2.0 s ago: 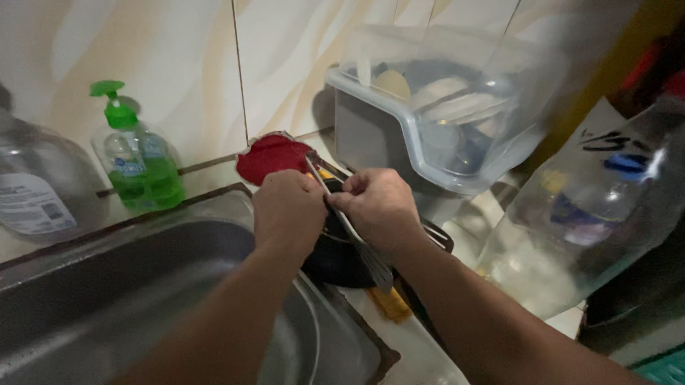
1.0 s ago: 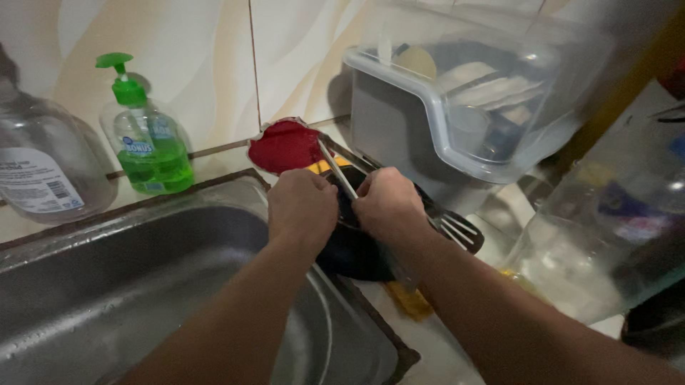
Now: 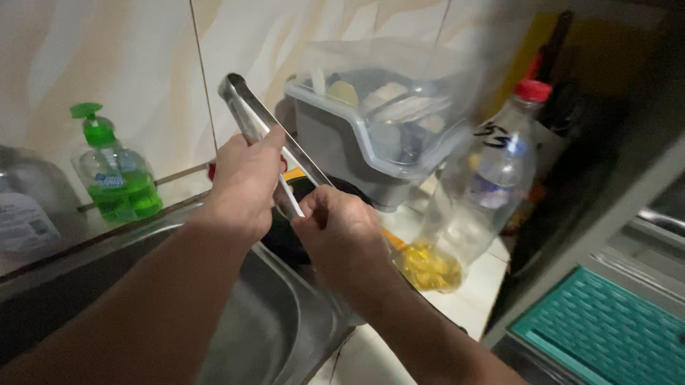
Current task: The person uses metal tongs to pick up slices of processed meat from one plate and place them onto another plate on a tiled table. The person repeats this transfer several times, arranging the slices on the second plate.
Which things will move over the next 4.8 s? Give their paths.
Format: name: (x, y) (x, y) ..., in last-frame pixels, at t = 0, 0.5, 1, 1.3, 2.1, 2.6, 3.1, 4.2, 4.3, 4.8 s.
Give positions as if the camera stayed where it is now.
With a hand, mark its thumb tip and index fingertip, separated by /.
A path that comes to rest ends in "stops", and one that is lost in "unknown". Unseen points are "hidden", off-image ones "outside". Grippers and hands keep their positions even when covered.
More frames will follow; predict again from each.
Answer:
metal tongs: (298, 192) (319, 199) (535, 271) outside hidden hidden hidden hidden hidden hidden
left hand: (279, 131)/(279, 144) (325, 114)/(325, 112) (650, 160)/(622, 162) outside unknown
right hand: (300, 225)/(309, 228) (308, 266)/(326, 267) (513, 305)/(497, 303) outside outside unknown

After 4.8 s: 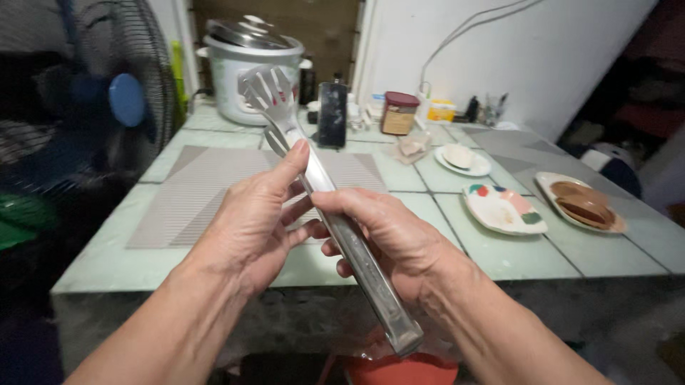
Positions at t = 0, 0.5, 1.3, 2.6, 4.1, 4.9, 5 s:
metal tongs: (332, 212) (378, 208) (495, 217) (620, 260) (648, 241) outside outside
left hand: (298, 147)/(313, 170) (359, 146)/(369, 166) (486, 157)/(479, 169) (596, 206)/(584, 210) (623, 201)/(618, 209) (611, 226)/(585, 224) (606, 226)/(580, 225)
right hand: (321, 195)/(306, 209) (369, 175)/(344, 206) (494, 194)/(464, 215) (613, 235)/(602, 254) (643, 221)/(628, 240) (679, 248)/outside (678, 247)/(684, 263)

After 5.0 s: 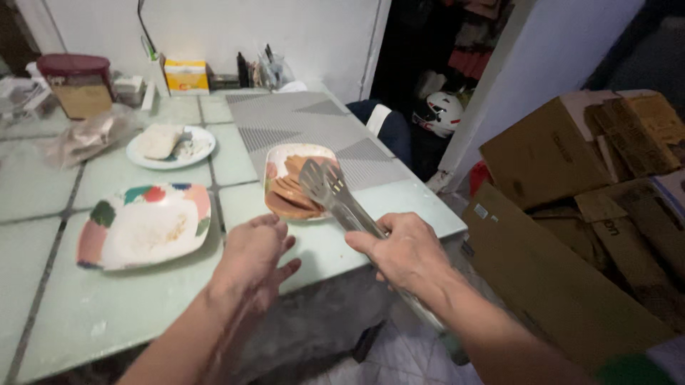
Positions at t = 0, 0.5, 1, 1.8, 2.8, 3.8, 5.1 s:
metal tongs: (375, 237) (372, 225) (377, 214) (378, 209) (379, 189) stops
left hand: (286, 221)/(282, 218) (289, 223)/(281, 225) (285, 235)/(287, 234) (295, 225)/(291, 216) (284, 221)/(283, 217) (278, 217)/(276, 216) (281, 215)/(282, 213)
right hand: (350, 237)/(372, 252) (350, 233)/(373, 231) (356, 222)/(377, 219) (362, 220)/(380, 213) (365, 196)/(381, 191) (364, 190)/(379, 196) (360, 169)/(372, 196)

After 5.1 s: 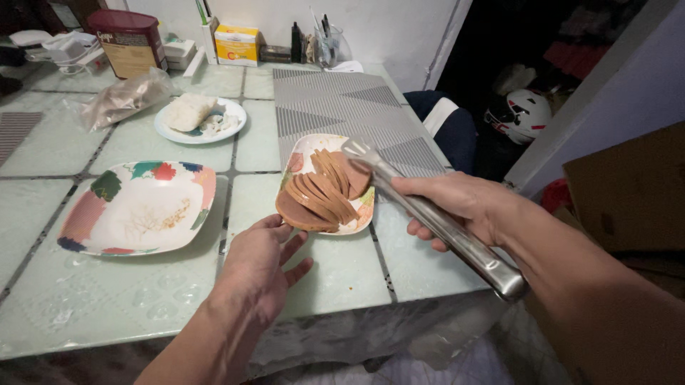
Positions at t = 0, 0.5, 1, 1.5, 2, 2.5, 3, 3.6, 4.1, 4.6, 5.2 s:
metal tongs: (424, 212) (411, 217) (403, 216) (409, 219) (409, 221) (388, 243) (393, 256) (397, 249) (393, 245) (420, 235) (402, 232)
left hand: (287, 222)/(294, 217) (286, 222)/(293, 217) (289, 217)/(294, 214) (283, 204)/(286, 199) (286, 208)/(285, 197) (280, 208)/(283, 193) (280, 192)/(272, 185) (270, 219)/(276, 199) (285, 217)/(288, 195) (288, 202)/(297, 199) (278, 205)/(271, 196)
right hand: (396, 182)/(407, 216) (384, 206)/(405, 223) (377, 222)/(403, 217) (382, 211)/(410, 231) (381, 208)/(406, 231) (358, 267)/(399, 243) (371, 287)/(405, 256) (371, 263)/(396, 242) (369, 264)/(399, 246) (390, 225)/(417, 233) (375, 198)/(392, 238)

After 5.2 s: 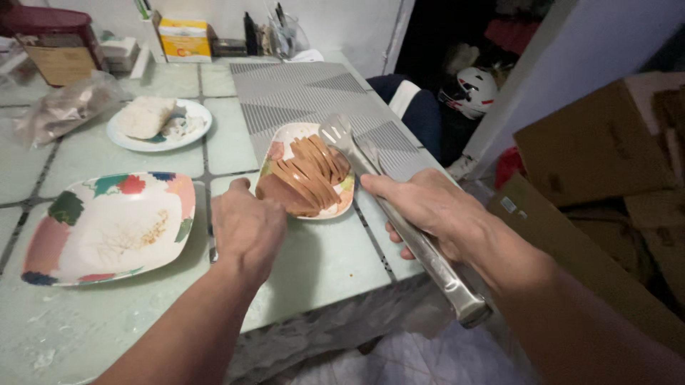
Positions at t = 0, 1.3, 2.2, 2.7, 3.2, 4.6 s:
metal tongs: (394, 212) (406, 162) (396, 153) (404, 153) (415, 176) (427, 182)
slice of processed meat: (338, 164) (338, 164) (338, 164) (338, 164) (338, 157) (343, 146)
left hand: (264, 202)/(253, 194) (345, 183)/(340, 167) (347, 187)/(337, 175) (344, 176)/(323, 144) (341, 191)/(332, 177) (338, 193)/(328, 185)
right hand: (365, 181)/(384, 219) (370, 141)/(397, 171) (362, 140)/(388, 161) (371, 129)/(390, 163) (394, 150)/(397, 184) (400, 171)/(413, 184)

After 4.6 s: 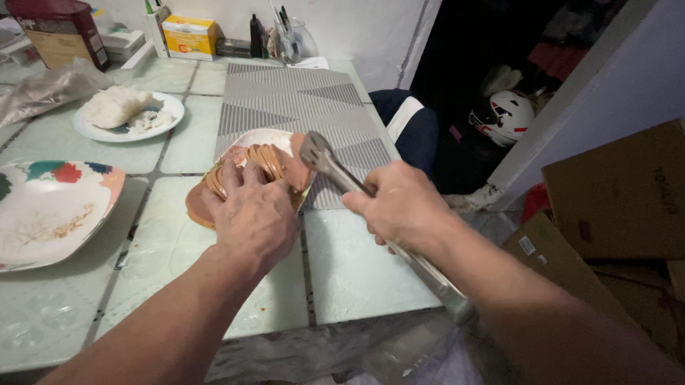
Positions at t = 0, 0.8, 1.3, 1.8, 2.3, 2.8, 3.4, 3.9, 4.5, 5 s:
metal tongs: (377, 214) (344, 197) (243, 205) (162, 212) (108, 235) (64, 270) (114, 243) (93, 256) (186, 222) (288, 211)
slice of processed meat: (299, 160) (261, 142) (139, 147) (49, 169) (8, 206) outside outside stops
left hand: (283, 212)/(278, 201) (273, 202)/(256, 178) (147, 209)/(145, 180) (55, 218)/(61, 199) outside outside outside outside outside (118, 197)/(120, 172)
right hand: (344, 197)/(363, 213) (313, 189)/(335, 191) (201, 202)/(225, 192) (120, 223)/(165, 210) (73, 252)/(116, 241) (40, 300)/(90, 273) (86, 270)/(128, 269) (62, 279)/(110, 277) (134, 220)/(179, 204) (256, 212)/(290, 210)

